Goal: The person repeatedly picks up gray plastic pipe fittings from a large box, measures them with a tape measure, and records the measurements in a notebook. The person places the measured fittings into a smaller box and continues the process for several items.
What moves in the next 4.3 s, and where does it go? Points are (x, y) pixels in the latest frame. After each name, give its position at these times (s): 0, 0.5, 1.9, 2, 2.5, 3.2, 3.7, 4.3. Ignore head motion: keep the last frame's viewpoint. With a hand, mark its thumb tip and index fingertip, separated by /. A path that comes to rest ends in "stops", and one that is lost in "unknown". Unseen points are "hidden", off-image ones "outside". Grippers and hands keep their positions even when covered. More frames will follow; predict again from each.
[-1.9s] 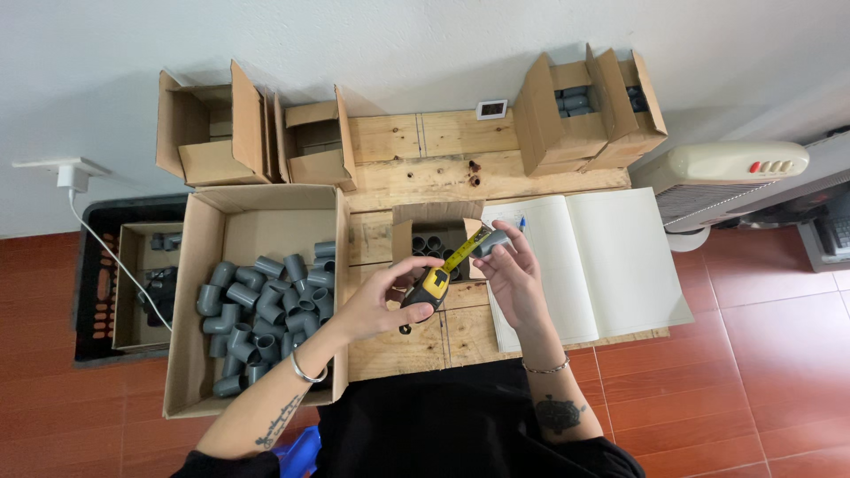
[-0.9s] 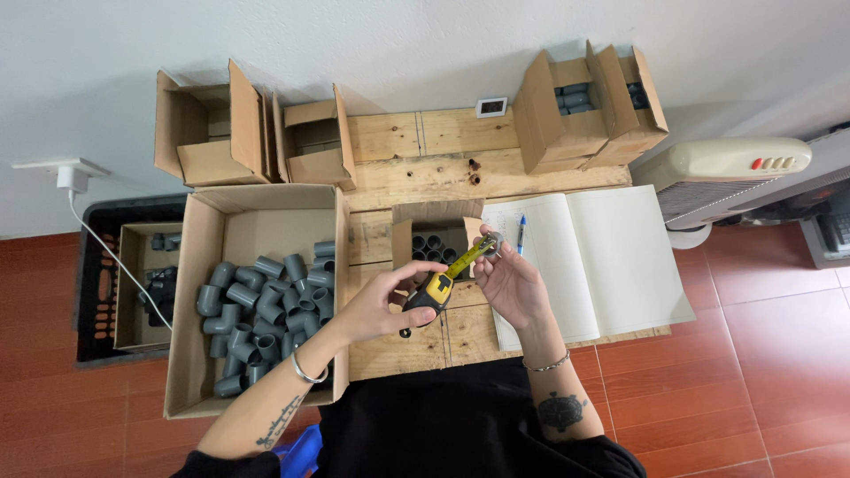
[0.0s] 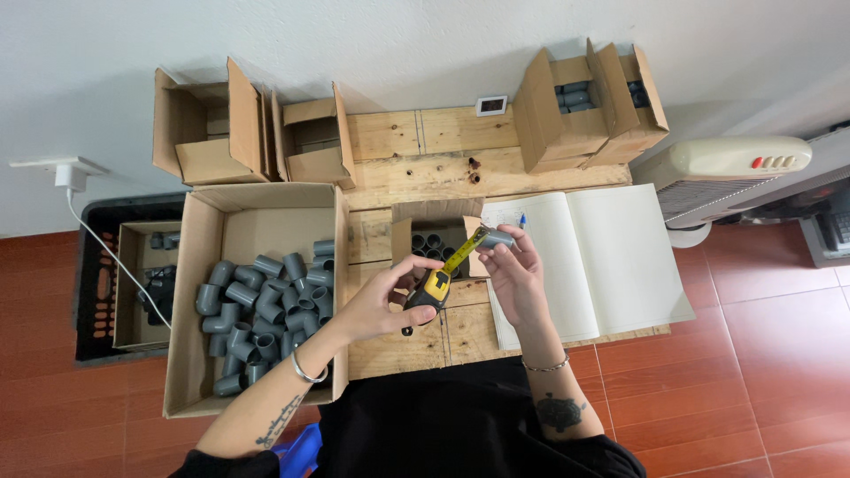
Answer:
yellow and black tape measure: (429, 292) (430, 293) (430, 327) (427, 328) (412, 307) (413, 325) stops
gray plastic pipe fitting: (497, 239) (490, 245) (527, 224) (523, 224) (455, 234) (459, 222) (430, 225) (456, 229)
left hand: (436, 318)/(442, 267) (438, 318)/(443, 269) (439, 356)/(446, 299) (433, 358)/(426, 317) (439, 336)/(435, 309) (416, 281)/(405, 291) stops
right hand: (502, 247)/(500, 226) (478, 252)/(499, 241) (525, 235)/(540, 216) (524, 236)/(536, 214) (472, 233)/(457, 221) (459, 230)/(464, 212) (430, 231)/(432, 214) (459, 242)/(460, 225)

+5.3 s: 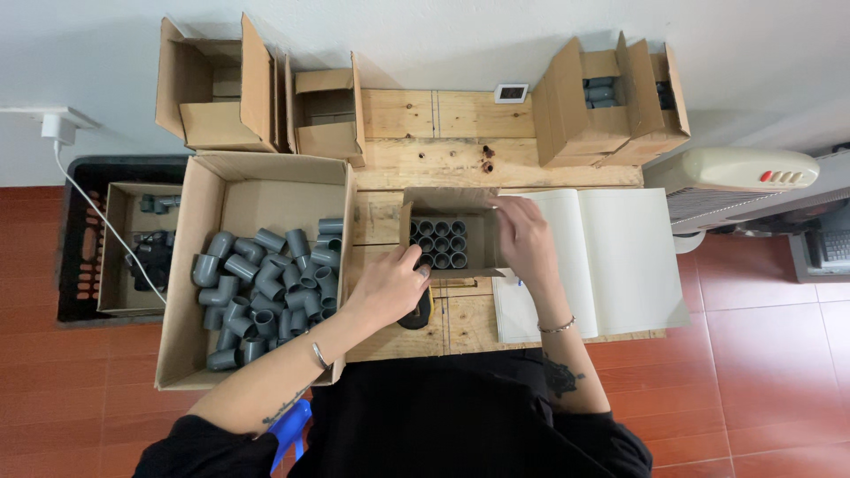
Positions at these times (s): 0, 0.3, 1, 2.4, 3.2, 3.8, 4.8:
blue and white pen: (544, 243) (544, 243) (568, 217) (555, 248) (539, 267) (559, 254) (559, 254)
left hand: (426, 278)/(417, 277) (430, 278)/(418, 278) (430, 279)/(417, 279) (429, 280)/(419, 277) (436, 263)/(431, 253) (286, 248)/(276, 228) (449, 313)/(453, 284)
right hand: (500, 213)/(484, 203) (522, 229)/(532, 212) (534, 218)/(530, 210) (529, 230)/(528, 217) (540, 238)/(521, 227) (542, 236)/(532, 227) (488, 265)/(487, 239)

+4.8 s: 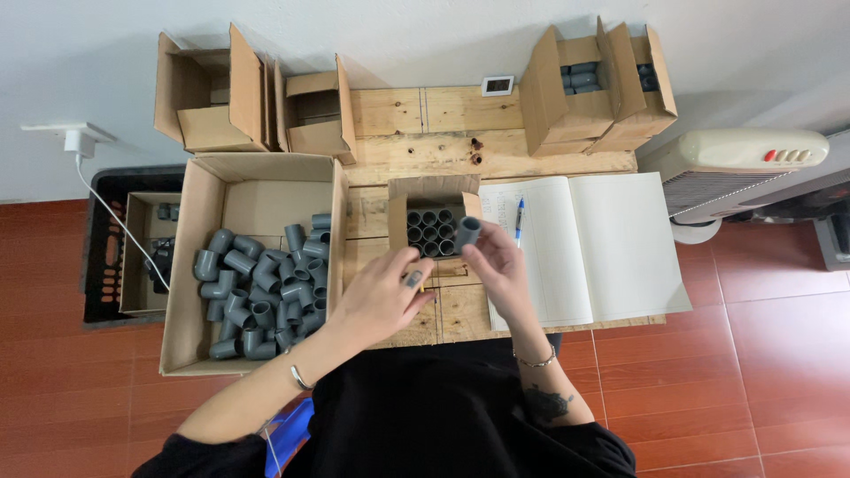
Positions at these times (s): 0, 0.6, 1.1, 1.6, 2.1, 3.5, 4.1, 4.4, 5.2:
yellow and black tape measure: (420, 287) (426, 304) (426, 258) (424, 266) (424, 266) (429, 267) stops
gray plastic pipe fitting: (467, 234) (536, 205) (497, 217) (486, 218) stops
left hand: (430, 296)/(432, 267) (425, 334)/(435, 298) (435, 285)/(445, 231) (430, 289)/(445, 242) (431, 287)/(446, 242) (435, 292)/(446, 239) (438, 299)/(448, 244) stops
right hand: (464, 247)/(463, 222) (526, 214)/(536, 195) (487, 225)/(503, 205) (481, 227)/(491, 211) (480, 226)/(493, 211) (488, 223)/(485, 210) stops

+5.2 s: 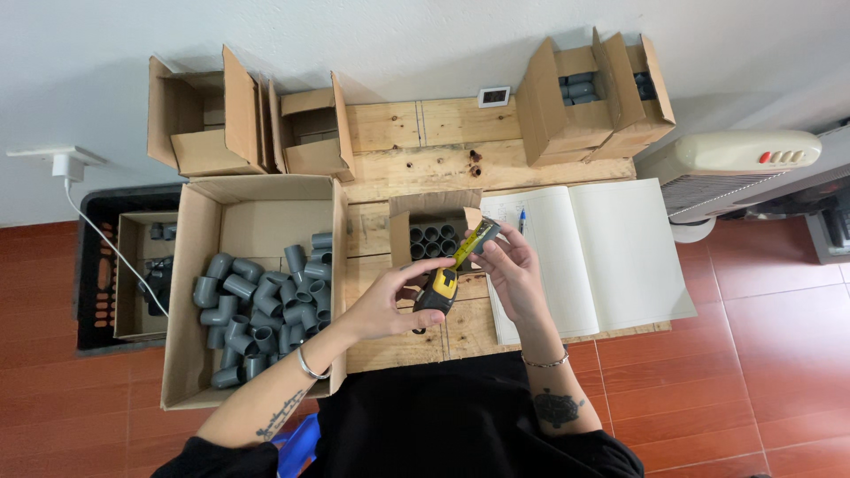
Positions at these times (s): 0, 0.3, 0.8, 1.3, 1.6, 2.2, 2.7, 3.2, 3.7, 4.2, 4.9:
yellow and black tape measure: (437, 292) (437, 293) (437, 295) (438, 295) (438, 295) (438, 297) (436, 293) (435, 293) (435, 293) (435, 294) (438, 334)
gray plastic pipe fitting: (485, 235) (491, 235) (493, 235) (493, 236) (493, 236) (501, 234) (498, 235) (494, 238) (494, 238) (494, 238) (528, 221)
left hand: (445, 323)/(452, 264) (445, 324)/(452, 263) (446, 326)/(455, 267) (446, 326)/(455, 268) (446, 326)/(455, 268) (448, 328)/(456, 266) (446, 323)/(452, 264) (445, 322)/(451, 265) (445, 323)/(451, 264) (445, 322)/(451, 265) (446, 366)/(460, 311)
right hand: (487, 243)/(484, 220) (500, 239)/(484, 221) (506, 235)/(478, 220) (504, 237)/(479, 220) (504, 237)/(479, 220) (512, 239)/(495, 222) (487, 245)/(506, 228) (484, 247)/(504, 232) (484, 246)/(503, 233) (483, 247)/(503, 234) (541, 229)/(533, 213)

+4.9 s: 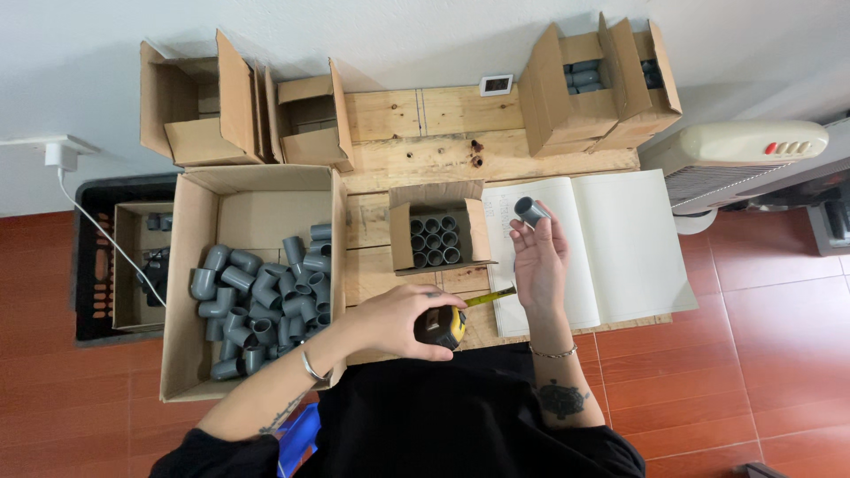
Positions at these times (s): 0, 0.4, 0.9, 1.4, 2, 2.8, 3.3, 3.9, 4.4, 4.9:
yellow and black tape measure: (440, 327) (425, 304) (420, 305) stops
blue and white pen: hidden hidden hidden hidden hidden (506, 240) (532, 218) (520, 208) (520, 212) (518, 245)
gray plastic pipe fitting: (531, 212) (503, 225) (439, 225) (458, 227) (465, 247) stops
left hand: (448, 359)/(462, 304) (422, 332)/(419, 307) (446, 300)/(436, 292) (413, 273)/(401, 280) (411, 272)/(397, 282) (416, 275)/(407, 275) stops
right hand: (544, 221)/(536, 204) (520, 226)/(504, 216) (452, 222)/(441, 214) (466, 235)/(464, 217) (473, 255)/(471, 249) (510, 223)/(521, 221) (524, 204)/(532, 194) (496, 215)/(497, 216) (495, 217)/(495, 220) (529, 220)/(514, 216)

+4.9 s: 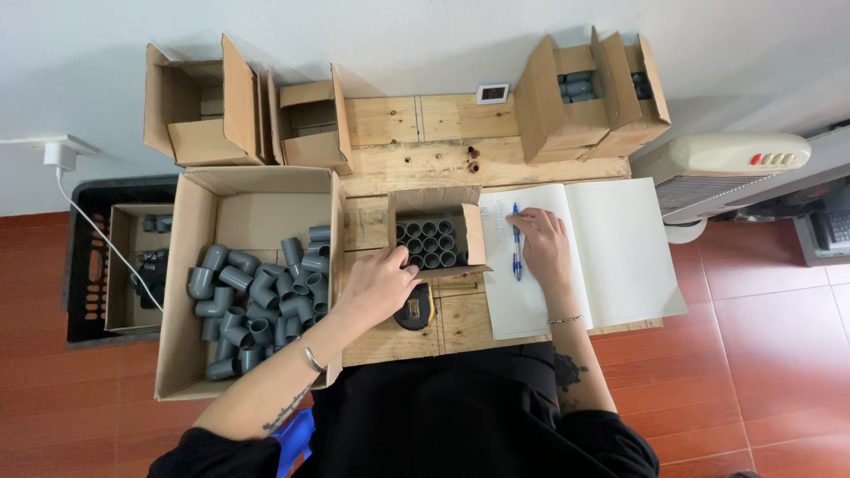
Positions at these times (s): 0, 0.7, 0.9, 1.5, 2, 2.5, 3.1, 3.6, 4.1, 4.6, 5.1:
yellow and black tape measure: (414, 309) (414, 309) (414, 309) (414, 309) (414, 309) (423, 301) (419, 298) (429, 321) (403, 255) (403, 265) (405, 269)
blue and white pen: (517, 242) (513, 264) stops
gray plastic pipe fitting: hidden hidden hidden hidden (407, 246) (474, 235) (478, 233) (488, 226) (474, 223) stops
left hand: (414, 283)/(409, 277) (320, 223)/(318, 221) (312, 232)/(311, 229) (314, 218)/(307, 201) (403, 262)/(396, 242) (417, 315)/(424, 300) (418, 308)/(428, 292) (436, 355)/(453, 307) (410, 277)/(425, 235) (413, 283)/(427, 242) (420, 288)/(429, 244)
right hand: (526, 225)/(511, 221) (530, 231)/(511, 222) (520, 232)/(502, 225) (518, 236)/(502, 231) (428, 264)/(424, 232) (467, 241)/(476, 221) (471, 241)/(482, 218) (483, 233)/(491, 208) (464, 233)/(480, 211) stops

